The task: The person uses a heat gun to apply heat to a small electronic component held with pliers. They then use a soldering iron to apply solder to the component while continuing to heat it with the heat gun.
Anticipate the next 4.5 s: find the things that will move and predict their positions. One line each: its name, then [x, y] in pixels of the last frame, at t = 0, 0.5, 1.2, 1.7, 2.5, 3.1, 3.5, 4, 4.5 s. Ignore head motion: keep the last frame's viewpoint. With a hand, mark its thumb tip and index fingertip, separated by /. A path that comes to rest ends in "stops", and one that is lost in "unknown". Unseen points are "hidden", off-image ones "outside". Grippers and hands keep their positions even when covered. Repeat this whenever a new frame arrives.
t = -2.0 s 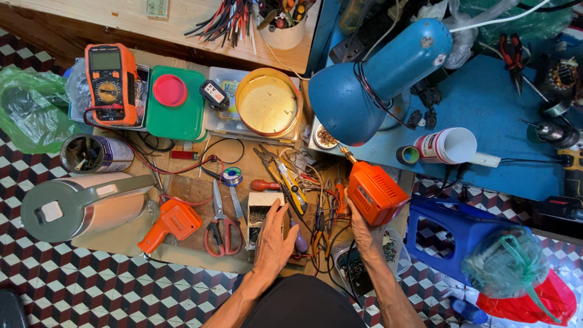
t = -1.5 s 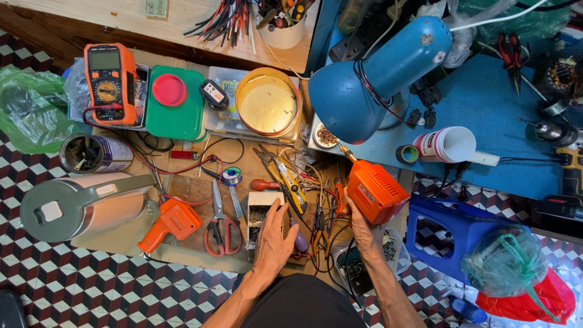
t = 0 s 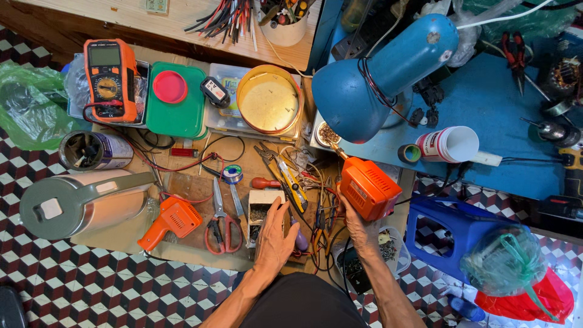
left hand: [296, 226]/[286, 202] [296, 225]/[286, 201] [296, 225]/[286, 202] [297, 225]/[286, 202] [296, 225]/[286, 201] [297, 225]/[287, 201] [297, 226]/[286, 202] [314, 179]/[298, 150] [332, 152]/[323, 114]
right hand: [340, 198]/[344, 194] [342, 197]/[344, 194] [347, 196]/[348, 198] [348, 197]/[349, 196] [341, 201]/[345, 193] [344, 200]/[347, 193] [339, 201]/[342, 194] [348, 187]/[348, 186] [346, 190]/[344, 188]

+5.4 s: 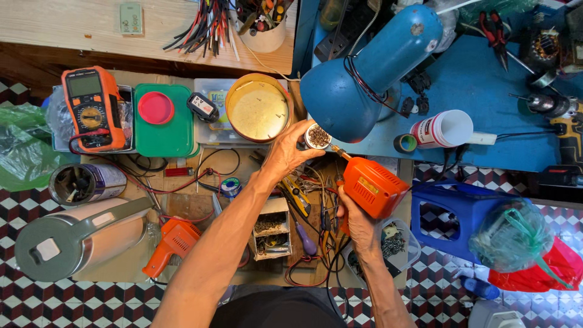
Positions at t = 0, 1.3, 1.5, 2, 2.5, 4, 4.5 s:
orange soldering gun: [372, 187] [359, 190] [368, 187] stops
right hand: [342, 192]/[343, 189] [338, 204]/[344, 190] [341, 198]/[342, 196] [344, 192]/[345, 190] stops

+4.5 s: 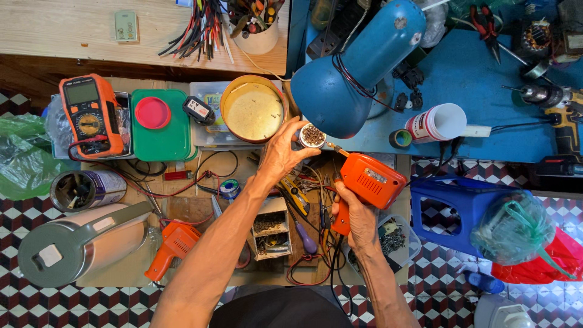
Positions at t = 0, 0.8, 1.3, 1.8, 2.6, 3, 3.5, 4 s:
orange soldering gun: [369, 182] [365, 186] [362, 186] [357, 189] [361, 188] [361, 189] [365, 190] [389, 196]
small cylindrical component with white perforated cap: [312, 136] [302, 142] [301, 143] [300, 143] [304, 144] [306, 142] [307, 143] [313, 135]
left hand: [319, 154]/[308, 119] [309, 160]/[295, 126] [309, 161]/[295, 130] [308, 161]/[293, 131] [311, 163]/[297, 130] [313, 160]/[299, 128] [313, 161]/[299, 128] [318, 153]/[305, 121]
right hand: [340, 187]/[340, 184] [336, 192]/[335, 190] [332, 195]/[332, 192] [327, 199]/[326, 196] [333, 198]/[331, 195] [332, 200]/[330, 196] [336, 200]/[333, 195] [358, 199]/[352, 193]

